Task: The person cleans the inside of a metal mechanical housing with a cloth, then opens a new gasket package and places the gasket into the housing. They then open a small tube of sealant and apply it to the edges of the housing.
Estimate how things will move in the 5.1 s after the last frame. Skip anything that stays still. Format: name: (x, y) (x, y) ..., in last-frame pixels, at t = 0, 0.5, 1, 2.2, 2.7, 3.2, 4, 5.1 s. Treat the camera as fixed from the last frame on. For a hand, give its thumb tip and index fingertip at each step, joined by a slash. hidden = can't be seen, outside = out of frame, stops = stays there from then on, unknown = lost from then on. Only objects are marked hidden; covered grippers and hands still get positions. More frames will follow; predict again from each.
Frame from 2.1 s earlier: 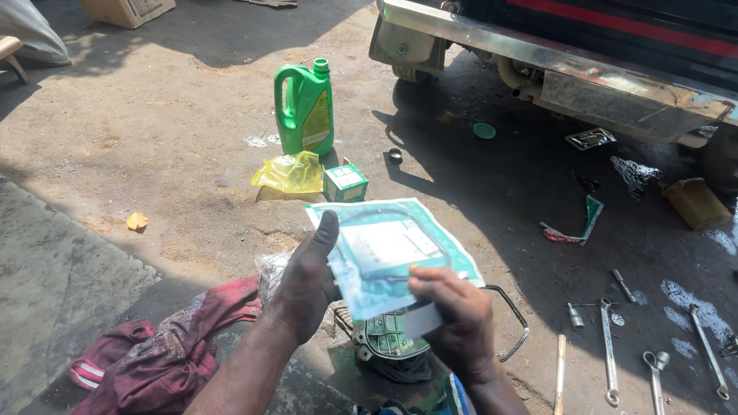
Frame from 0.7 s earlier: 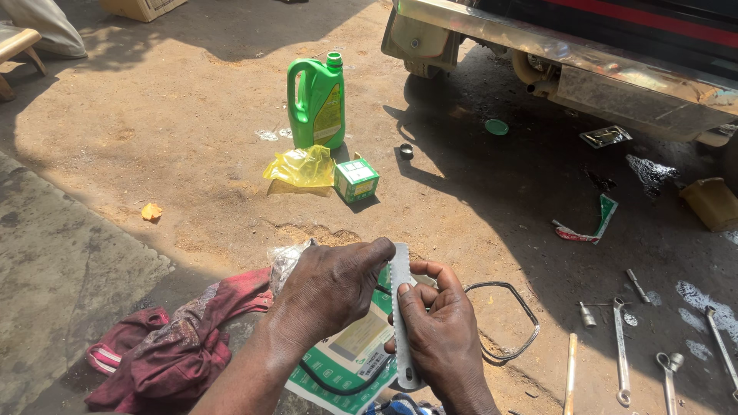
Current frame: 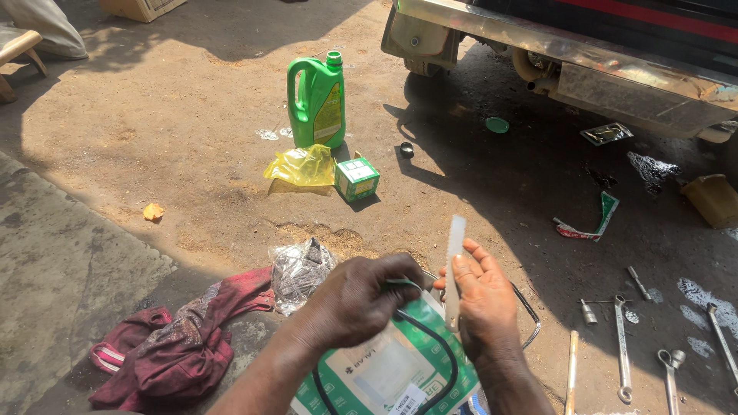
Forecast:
green and white plastic gasket package: (386, 363) (378, 343) (398, 299) (367, 318) (378, 336) (384, 331) (364, 345) (391, 358)
flat metal blade: (454, 271) (434, 271) (448, 262) (455, 257) (443, 267) (407, 256) (398, 289) (404, 290)
new black rubber gasket: (386, 363) (369, 346) (395, 302) (379, 321) (384, 326) (390, 331) (368, 345) (396, 364)
left hand: (416, 296)/(416, 291) (393, 259)/(380, 259) (390, 245)/(399, 248) (396, 266)/(392, 276) (412, 263)/(404, 258) (394, 259)/(393, 254) (383, 252)/(382, 250) (398, 269)/(393, 274)
right hand: (460, 258)/(456, 249) (405, 296)/(402, 293) (434, 284)/(414, 257) (420, 265)/(407, 280) (399, 282)/(396, 263) (410, 276)/(410, 245) (397, 282)/(401, 259) (408, 277)/(412, 262)

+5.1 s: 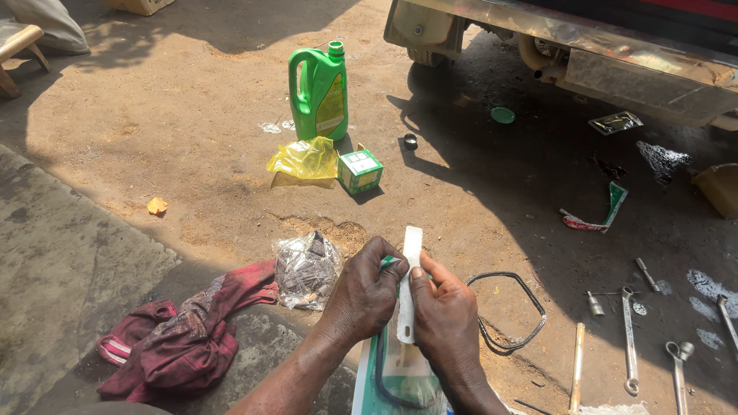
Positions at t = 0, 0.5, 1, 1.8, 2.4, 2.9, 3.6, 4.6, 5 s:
green and white plastic gasket package: (395, 352) (400, 353) (385, 326) (373, 329) (481, 233) (405, 261) (336, 265) (295, 255) (295, 255)
flat metal blade: hidden hidden hidden (380, 304) (558, 244) (497, 252) (558, 234) (450, 290) (431, 280)
new black rubber gasket: (400, 357) (405, 361) (391, 328) (372, 335) (480, 228) (401, 265) (469, 233) (413, 297) (403, 297)
torn green plastic strip: hidden hidden hidden hidden (268, 316) (275, 337) stops
left hand: (403, 263)/(398, 267) (405, 264)/(401, 274) (387, 243)/(390, 252) (383, 238)/(373, 261) (319, 245)/(278, 203) (366, 259)/(373, 250) (293, 219)/(288, 214) (391, 295)/(369, 264) (374, 292)/(354, 259)
right hand: (413, 270)/(417, 255) (419, 275)/(421, 264) (435, 269)/(433, 256) (378, 297)/(386, 307) (550, 228)/(524, 233) (505, 235)/(486, 239) (548, 231)/(534, 231) (454, 291)/(458, 287) (433, 293)/(450, 282)

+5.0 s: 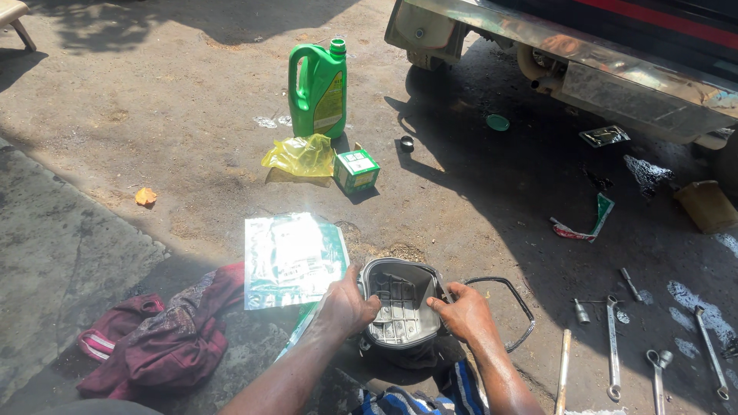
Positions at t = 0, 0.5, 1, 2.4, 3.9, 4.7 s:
flat metal blade: (445, 290) (466, 322) (496, 367) stops
new black rubber gasket: (401, 303) (394, 308) (390, 313) (399, 319) (395, 324) (401, 329)
metal housing cover: (401, 305) (396, 304) (389, 310) (417, 308) (406, 311) (402, 315)
left hand: (373, 298)/(354, 264) (373, 280)/(383, 254) (359, 298)/(322, 269) (374, 273)/(377, 269) (381, 269)/(386, 262) (389, 283)/(376, 282)
right hand: (430, 300)/(447, 289) (405, 343)/(424, 335) (425, 302)/(446, 287) (438, 288)/(431, 279) (409, 297)/(402, 276) (401, 299)/(401, 284)

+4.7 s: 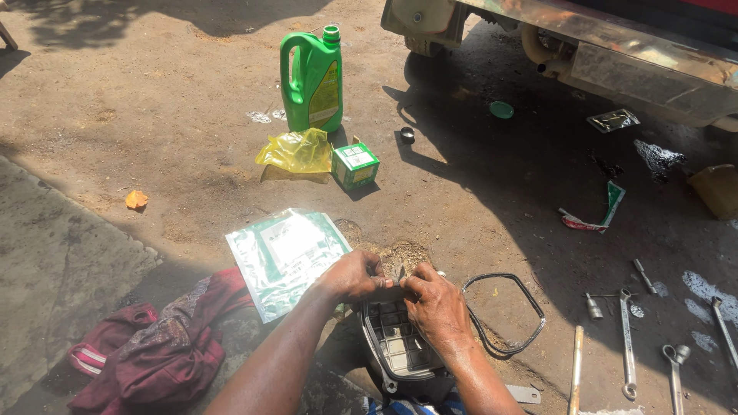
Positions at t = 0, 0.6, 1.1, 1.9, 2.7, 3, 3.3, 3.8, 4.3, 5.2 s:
new black rubber gasket: (404, 332) (406, 332) (405, 332) (415, 327) (423, 334) (425, 334) (425, 332) (433, 334) (422, 336) (420, 334)
metal housing cover: (404, 337) (406, 336) (405, 336) (415, 331) (421, 340) (423, 341) (424, 339) (433, 336) (422, 338) (420, 336)
left hand: (391, 284)/(377, 282) (395, 288)/(377, 287) (413, 281)/(418, 264) (409, 271)/(405, 268) (403, 281)/(395, 284) (405, 279)/(395, 286) (403, 279)/(392, 286) (397, 292)/(391, 293) (408, 285)/(426, 267) (407, 290)/(424, 267)
right hand: (403, 301)/(403, 285) (402, 302)/(403, 288) (426, 292)/(424, 276) (429, 303)/(426, 263) (422, 295)/(417, 278) (424, 302)/(415, 282) (424, 310)/(415, 280) (462, 304)/(458, 257) (435, 300)/(435, 260) (435, 295)/(429, 283)

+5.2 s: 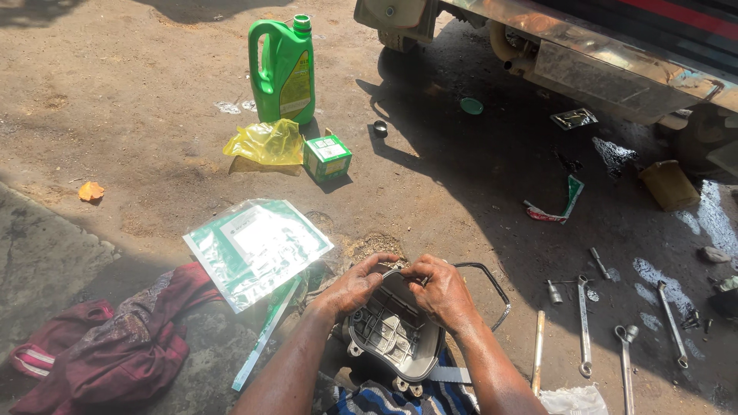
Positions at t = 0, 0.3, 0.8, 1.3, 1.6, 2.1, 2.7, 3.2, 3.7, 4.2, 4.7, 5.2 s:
left hand: (380, 282)/(397, 259) (390, 276)/(403, 263) (400, 272)/(403, 267) (396, 269)/(401, 262) (382, 267)/(381, 261) (364, 281)/(350, 277) (382, 276)/(370, 281) (389, 276)/(384, 266) (387, 280)/(400, 269) (388, 278)/(396, 268) (391, 277)/(396, 270) (394, 274)/(393, 271)
right hand: (408, 286)/(402, 275) (406, 284)/(404, 274) (407, 290)/(400, 276) (422, 300)/(447, 257) (423, 307)/(437, 271) (398, 292)/(403, 267) (393, 294)/(386, 280) (413, 288)/(412, 276) (409, 290)/(411, 284) (405, 283)/(401, 276) (407, 280)/(404, 275) (417, 288)/(420, 302)

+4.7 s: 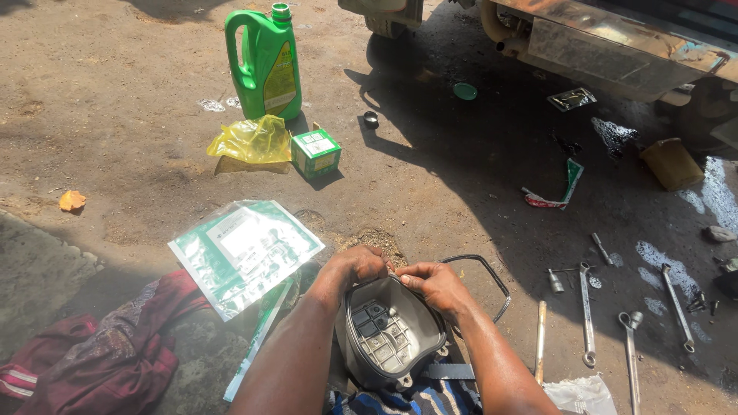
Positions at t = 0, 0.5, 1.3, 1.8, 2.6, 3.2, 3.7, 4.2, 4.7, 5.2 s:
new black rubber gasket: (395, 325) (395, 327) (375, 313) (373, 317) (370, 319) (372, 315) stops
metal housing cover: (393, 330) (393, 330) (375, 320) (372, 323) (370, 325) (371, 321) stops
left hand: (383, 278)/(388, 270) (386, 274)/(385, 271) (354, 288)/(368, 264) (347, 289)/(368, 270) (346, 290)/(367, 268) (347, 287)/(366, 266) (350, 287)/(366, 269) (348, 285)/(367, 267) (348, 291)/(366, 267) (350, 291)/(362, 270)
right hand: (399, 280)/(396, 275) (410, 288)/(415, 302) (394, 280)/(387, 267) (389, 286)/(385, 271) (396, 291)/(394, 278) (406, 287)/(404, 271) (400, 285)/(402, 280) (399, 270)/(397, 281) (417, 282)/(411, 290) (404, 286)/(403, 299)

